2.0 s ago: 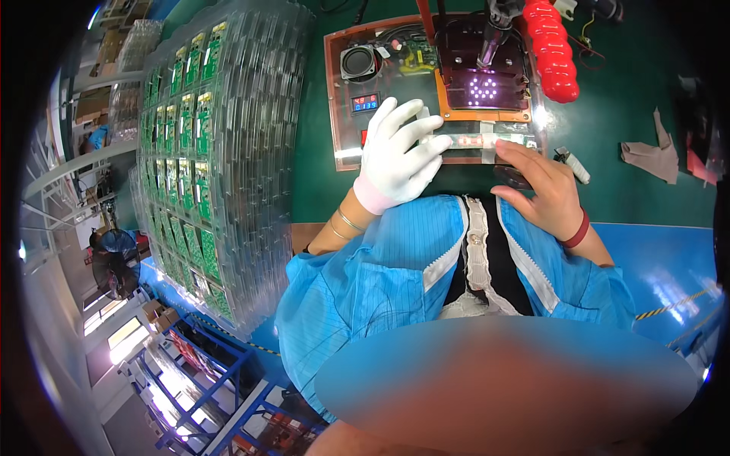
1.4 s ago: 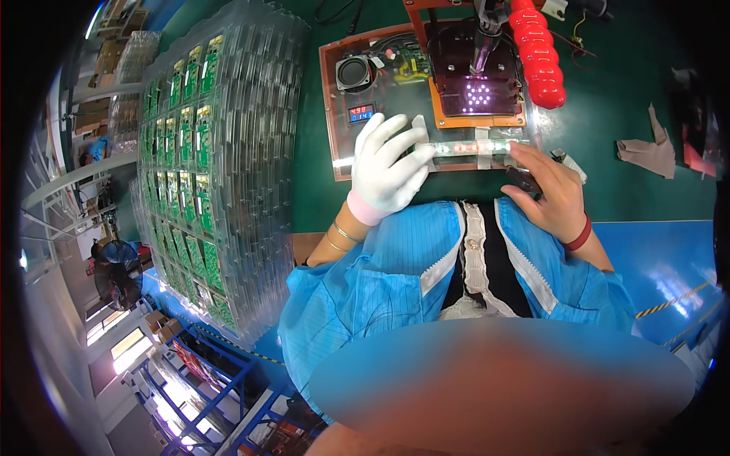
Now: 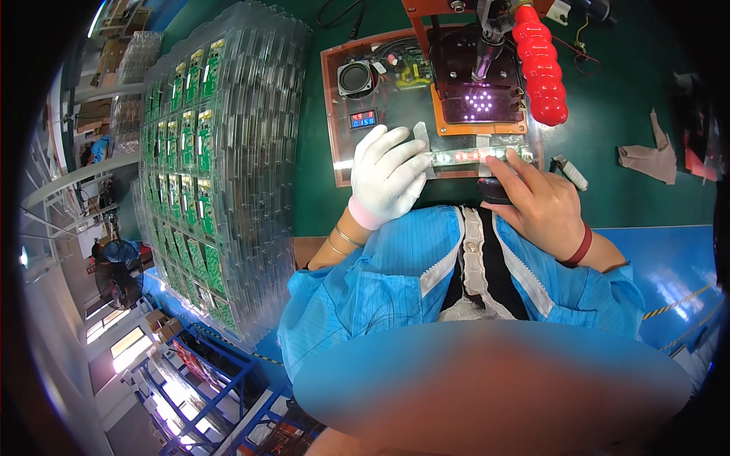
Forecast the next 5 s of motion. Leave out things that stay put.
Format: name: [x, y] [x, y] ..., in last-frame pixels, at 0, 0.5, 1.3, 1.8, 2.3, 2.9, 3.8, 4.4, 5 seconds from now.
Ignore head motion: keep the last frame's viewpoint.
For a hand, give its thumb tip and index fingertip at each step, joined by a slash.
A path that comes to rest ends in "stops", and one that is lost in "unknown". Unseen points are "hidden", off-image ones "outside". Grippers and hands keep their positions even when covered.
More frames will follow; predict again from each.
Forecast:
black mobile phone: [493, 190] hidden hidden [495, 190] [496, 188] [504, 182] [535, 170] [535, 169] [523, 173]

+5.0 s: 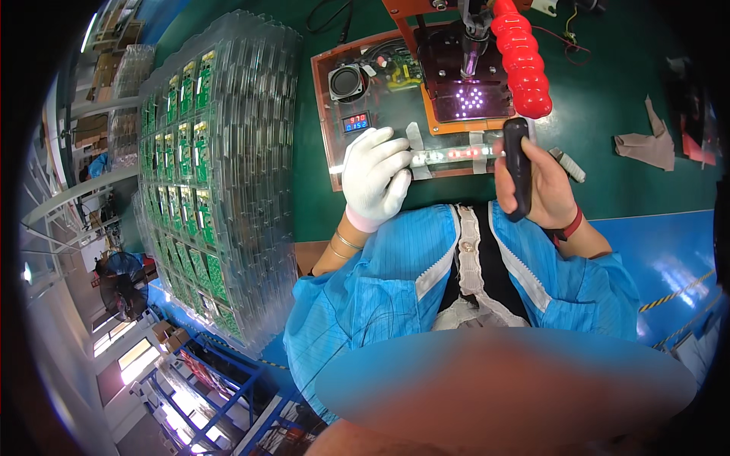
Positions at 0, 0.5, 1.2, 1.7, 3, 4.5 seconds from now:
black mobile phone: [518, 168] [514, 167] [514, 165] [525, 161] [553, 159] hidden
right hand: [524, 137]/[495, 150] [516, 152]/[484, 134] [519, 146]/[485, 132] [529, 138]/[499, 137] [533, 170]/[532, 137] unknown

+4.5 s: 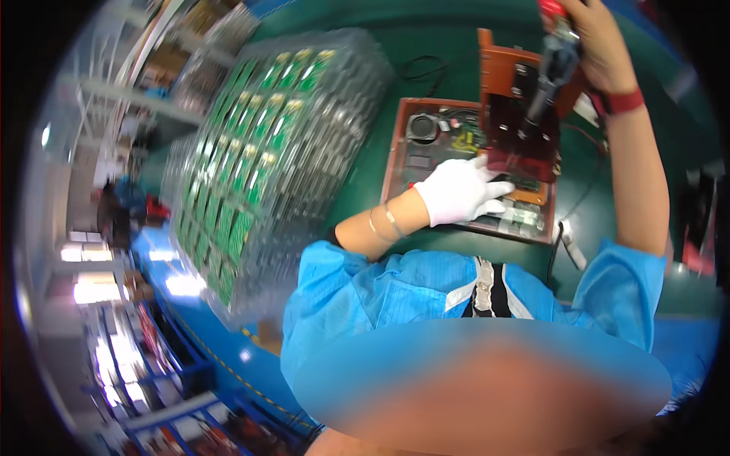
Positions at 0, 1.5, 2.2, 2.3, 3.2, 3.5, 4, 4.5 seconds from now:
black mobile phone: hidden outside hidden hidden hidden hidden hidden [590, 192]
red ribbed clamp lever: [552, 8] [571, 9] hidden hidden hidden hidden hidden [549, 127]
green LED circuit board: hidden hidden [298, 69] [391, 128] [512, 181] [515, 182] [507, 175] [507, 175]
left hand: [498, 208]/[507, 184] [201, 138]/[202, 140] [281, 88]/[294, 63] [363, 143]/[380, 126] [493, 212]/[504, 176] [487, 227]/[495, 185] [469, 219]/[472, 179] [396, 189]/[397, 159]
right hand: [559, 8]/[552, 4] outside [592, 24]/[578, 22] outside [416, 7]/outside [369, 48]/[383, 20] [361, 158]/[353, 118] [539, 188]/[540, 158]

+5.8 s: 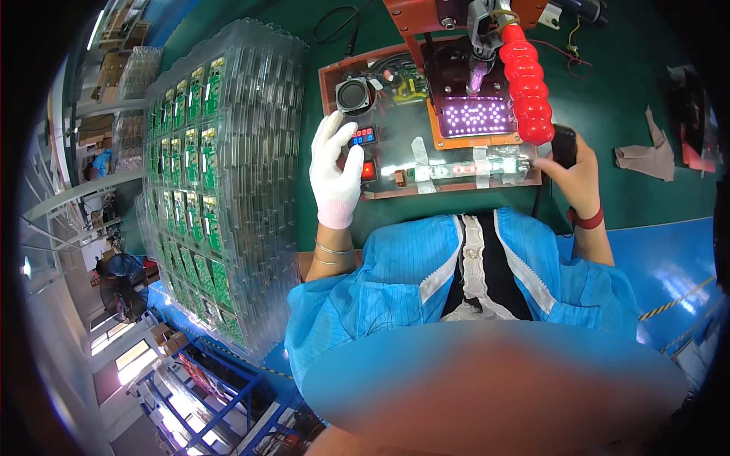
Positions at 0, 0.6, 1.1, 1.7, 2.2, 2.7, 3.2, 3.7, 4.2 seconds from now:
black mobile phone: [563, 147] [566, 140] [565, 142] [565, 141] [564, 141] [565, 140] [566, 141] [552, 170] [574, 134]
right hand: [539, 157]/[542, 128] [558, 136]/[548, 123] [557, 139]/[548, 125] [556, 139]/[547, 127] [558, 138]/[546, 125] [557, 138]/[548, 126] [558, 139]/[550, 127] [544, 177]/[530, 156] [576, 131]/[571, 103]

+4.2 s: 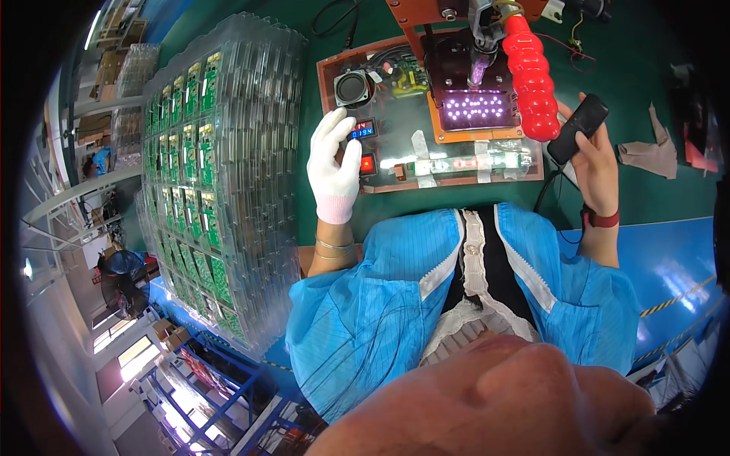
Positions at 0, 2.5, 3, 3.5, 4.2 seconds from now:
black mobile phone: [578, 129] [571, 125] [570, 125] [570, 125] [506, 194]
right hand: [581, 126]/[575, 97] [566, 133]/[566, 104] unknown

